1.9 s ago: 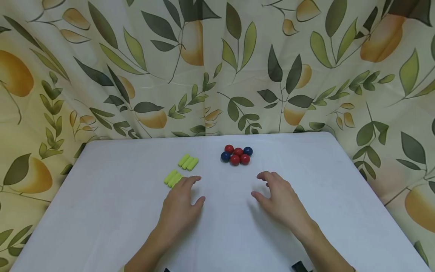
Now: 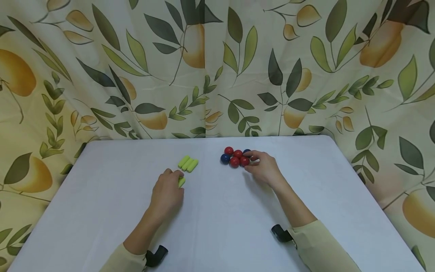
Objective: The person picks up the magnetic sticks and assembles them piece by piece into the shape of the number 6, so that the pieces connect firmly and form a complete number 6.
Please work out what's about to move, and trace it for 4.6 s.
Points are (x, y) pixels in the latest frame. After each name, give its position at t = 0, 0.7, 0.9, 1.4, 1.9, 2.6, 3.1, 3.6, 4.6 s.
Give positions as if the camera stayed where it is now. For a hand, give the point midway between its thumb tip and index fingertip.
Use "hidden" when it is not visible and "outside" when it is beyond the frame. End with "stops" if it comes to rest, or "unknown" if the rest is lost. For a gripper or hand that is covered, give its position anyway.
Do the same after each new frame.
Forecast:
lime green magnetic stick: (181, 183) (183, 184) (184, 185) (185, 186) (190, 186) (202, 181) (211, 179) (217, 177) (221, 179)
red magnetic ball: (245, 161) (246, 162) (246, 163) (247, 164) (248, 166) (244, 169) (238, 171) (236, 172) (235, 177)
left hand: (189, 183) (190, 186) (190, 186) (191, 187) (197, 185) (210, 182) (220, 179) (227, 177) (230, 178)
right hand: (253, 161) (253, 162) (254, 162) (253, 162) (254, 163) (250, 167) (245, 169) (242, 171) (243, 176)

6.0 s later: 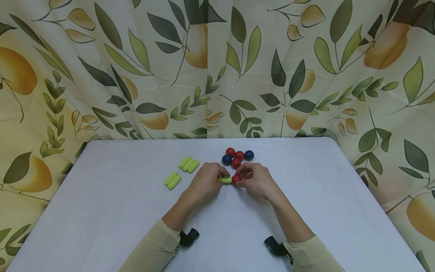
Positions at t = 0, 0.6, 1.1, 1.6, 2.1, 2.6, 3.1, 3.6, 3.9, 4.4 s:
blue magnetic ball: (227, 160) (227, 160) (227, 160) (227, 160) (227, 160) (227, 160) (222, 162) (217, 167) (212, 170) (207, 176)
left hand: (233, 180) (229, 179) (224, 177) (228, 164) (234, 158) (235, 161) (232, 164) (228, 167) (223, 172) (218, 177)

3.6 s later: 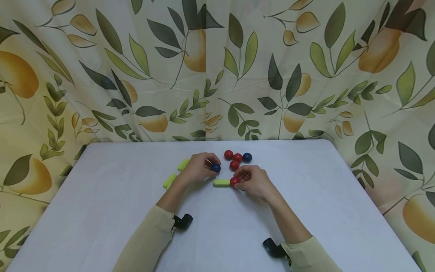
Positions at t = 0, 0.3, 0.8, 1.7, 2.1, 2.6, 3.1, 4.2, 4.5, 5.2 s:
blue magnetic ball: (215, 168) (211, 172) (206, 178) (207, 181) stops
left hand: (227, 169) (221, 173) (216, 179) (218, 182) (218, 183) (219, 183) (218, 182) (210, 173) (204, 167) (205, 168)

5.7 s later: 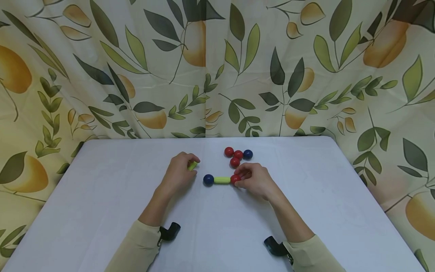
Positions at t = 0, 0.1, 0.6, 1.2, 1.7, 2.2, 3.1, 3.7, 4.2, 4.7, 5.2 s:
lime green magnetic stick: (193, 165) (193, 165) (195, 168) (197, 172) (197, 173) (198, 175) (206, 193) stops
left hand: (205, 167) (205, 167) (207, 169) (207, 171) (206, 172) (207, 174) (215, 191) stops

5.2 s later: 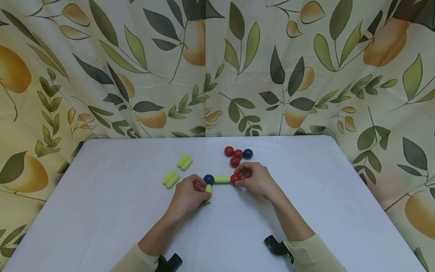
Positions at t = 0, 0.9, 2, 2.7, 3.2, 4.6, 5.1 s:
left hand: (216, 191) (212, 184) (217, 179) stops
right hand: (242, 178) (243, 178) (242, 178) (245, 174) (249, 164) (242, 165) (246, 166)

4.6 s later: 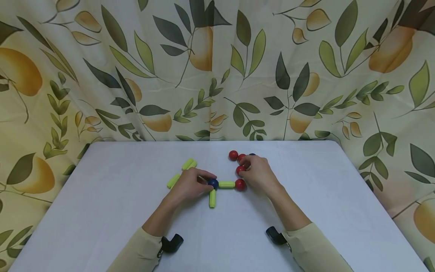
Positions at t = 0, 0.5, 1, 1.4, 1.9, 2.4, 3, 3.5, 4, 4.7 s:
red magnetic ball: (241, 171) (244, 171) (247, 175) (240, 183) (231, 197) (229, 206) (223, 211) (215, 214) stops
right hand: (247, 169) (250, 170) (254, 173) (246, 183) (237, 198) (235, 207) (229, 211) (222, 213) (218, 212) (218, 212)

